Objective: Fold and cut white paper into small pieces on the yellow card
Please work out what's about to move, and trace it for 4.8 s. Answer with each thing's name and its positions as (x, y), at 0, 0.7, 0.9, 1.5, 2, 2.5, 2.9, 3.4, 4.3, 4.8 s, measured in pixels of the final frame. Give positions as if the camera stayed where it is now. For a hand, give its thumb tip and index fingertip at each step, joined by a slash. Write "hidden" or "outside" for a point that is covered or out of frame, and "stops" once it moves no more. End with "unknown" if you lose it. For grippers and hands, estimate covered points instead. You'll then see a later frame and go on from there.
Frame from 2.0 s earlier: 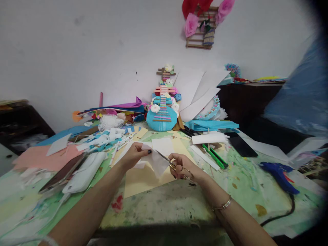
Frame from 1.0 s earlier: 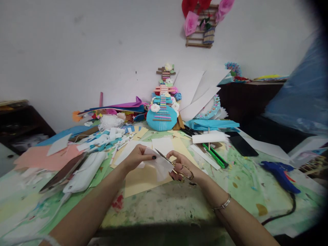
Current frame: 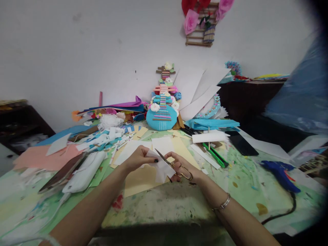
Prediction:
gold-handled scissors: (174, 167) (172, 166) (173, 166) (172, 167) (171, 167) (175, 162) (192, 149) (215, 154) stops
white paper piece: (162, 168) (164, 169) (165, 171) (166, 174) (166, 176) (165, 174) (162, 165) (153, 174) (162, 147) (162, 147)
left hand: (158, 161)/(158, 161) (158, 161)/(159, 161) (159, 163)/(161, 163) (161, 166)/(161, 167) (162, 168)/(161, 169) (162, 166)/(162, 166) (159, 156)/(159, 158) (163, 159)/(161, 161) (168, 143)/(164, 138) (169, 144)/(164, 139)
right hand: (170, 167)/(165, 161) (170, 166)/(165, 162) (171, 167)/(164, 163) (170, 165)/(163, 161) (169, 167)/(165, 162) (170, 160)/(169, 157) (195, 152)/(194, 150) (168, 164)/(168, 163) (189, 145)/(188, 146) (188, 145)/(188, 147)

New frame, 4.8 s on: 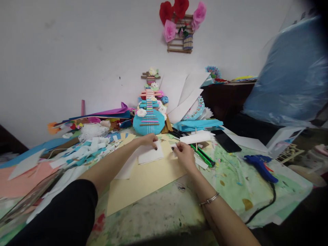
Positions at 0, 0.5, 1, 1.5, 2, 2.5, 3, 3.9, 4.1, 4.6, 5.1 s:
white paper piece: (151, 153) (150, 153) (150, 153) (150, 153) (152, 148) (156, 153) (157, 157) (155, 152) (154, 152) (155, 156) (156, 156)
narrow white paper strip: (174, 151) (174, 152) (176, 150) (171, 159) (170, 162) (170, 164) (170, 165) stops
left hand: (157, 150)/(152, 144) (156, 151)/(152, 145) (154, 151)/(154, 142) (153, 150)/(153, 143) (155, 142)/(153, 141) (158, 143)/(159, 138) (148, 151)/(148, 148) (144, 155)/(143, 152) (143, 158)/(139, 156) (150, 166)/(147, 161) (144, 162)/(143, 158)
right hand: (175, 148)/(175, 150) (176, 148)/(176, 150) (178, 148)/(177, 148) (177, 150)/(176, 148) (171, 151)/(171, 150) (171, 156)/(169, 155) (174, 157)/(170, 156) (168, 153)/(169, 151) (165, 153)/(167, 152) (165, 154)/(165, 156) (169, 158)/(166, 157)

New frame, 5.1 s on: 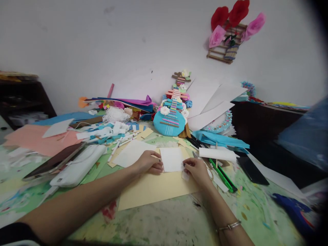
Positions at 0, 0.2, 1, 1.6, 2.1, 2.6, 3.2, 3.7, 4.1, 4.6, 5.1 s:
white paper piece: (172, 159) (172, 159) (172, 159) (172, 159) (173, 160) (172, 159) (172, 159) (158, 143) (156, 142) stops
white paper sheet: (131, 153) (131, 153) (131, 153) (131, 153) (131, 153) (131, 153) (131, 153) (131, 153) (131, 153) (148, 174) (180, 178)
narrow white paper strip: (186, 176) (186, 176) (186, 176) (186, 176) (186, 175) (185, 173) (185, 172) (184, 166) (191, 166) (210, 153) (209, 166)
left hand: (163, 162)/(161, 157) (159, 153)/(158, 149) (161, 148)/(162, 149) (163, 149)/(162, 148) (166, 152)/(163, 148) (169, 151)/(164, 146) (168, 153)/(166, 148) (156, 137)/(157, 132) (154, 138)/(149, 137) (154, 169)/(150, 169) (182, 199)/(184, 182)
right hand: (186, 165)/(183, 164) (187, 165)/(183, 164) (185, 165)/(182, 165) (187, 166)/(183, 164) (196, 167)/(192, 161) (193, 169)/(188, 167) (195, 167)/(191, 165) (195, 163)/(192, 161) (202, 160)/(198, 158) (214, 158)/(213, 151) (184, 172)/(180, 170)

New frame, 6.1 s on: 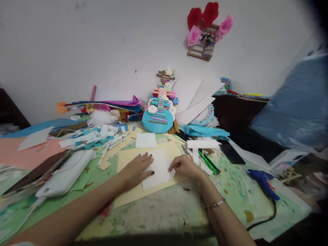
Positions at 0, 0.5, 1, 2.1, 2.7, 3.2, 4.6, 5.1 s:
white paper sheet: (157, 169) (159, 161) (159, 158) stops
left hand: (152, 172)/(154, 161) (156, 186)/(161, 171) (152, 174)/(155, 174) (149, 165)/(144, 169) (149, 166)/(145, 171) (150, 167)/(146, 170) (148, 168)/(144, 172) (148, 167)/(143, 171)
right hand: (177, 170)/(169, 171) (173, 162)/(171, 163) (174, 159)/(175, 164) (175, 164)/(177, 166) (176, 163)/(177, 166) (176, 166)/(176, 164) (176, 166)/(179, 168) (176, 166)/(179, 168)

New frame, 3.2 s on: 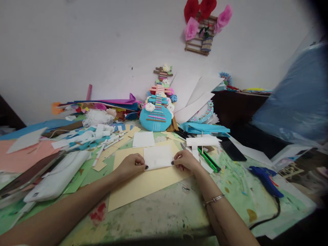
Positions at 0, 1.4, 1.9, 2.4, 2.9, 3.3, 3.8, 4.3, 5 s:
left hand: (147, 166)/(143, 169) (145, 167)/(141, 172) (145, 167)/(140, 171) (144, 168)/(142, 171) (144, 168)/(150, 166) (151, 171)/(157, 172) (149, 172)/(145, 179) (144, 178)/(149, 176) (149, 186)/(152, 173)
right hand: (175, 164)/(175, 162) (175, 164)/(178, 166) (175, 164)/(178, 167) (175, 164)/(178, 166) (176, 165)/(178, 166) (176, 165)/(178, 166) (175, 165)/(178, 166) (176, 164)/(172, 164) (160, 182)/(161, 168)

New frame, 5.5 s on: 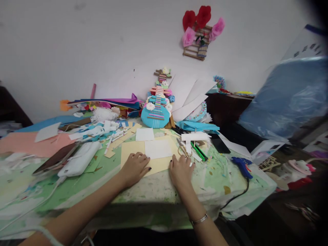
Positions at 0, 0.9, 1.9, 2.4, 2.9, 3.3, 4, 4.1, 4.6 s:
gold-handled scissors: (182, 149) (182, 149) (181, 147) (175, 139) (165, 143) (166, 144) (168, 142) (169, 142) (165, 147)
white paper sheet: (158, 148) (158, 148) (163, 149) (152, 133) (148, 131) (150, 132) (155, 136) (155, 133) (150, 138)
left hand: (150, 167)/(151, 160) (149, 168)/(150, 162) (159, 158)/(156, 155) (149, 132)/(147, 130) (146, 128)/(143, 126) (148, 130)/(145, 128) (152, 133)/(146, 129) (147, 131)/(136, 120) (147, 138)/(149, 133)
right hand: (173, 162)/(174, 156) (164, 166)/(166, 156) (185, 148)/(184, 146) (174, 141)/(173, 135) (169, 142)/(159, 144) (172, 140)/(159, 148) (173, 141)/(161, 145) (173, 140)/(161, 145) (168, 150)/(159, 152)

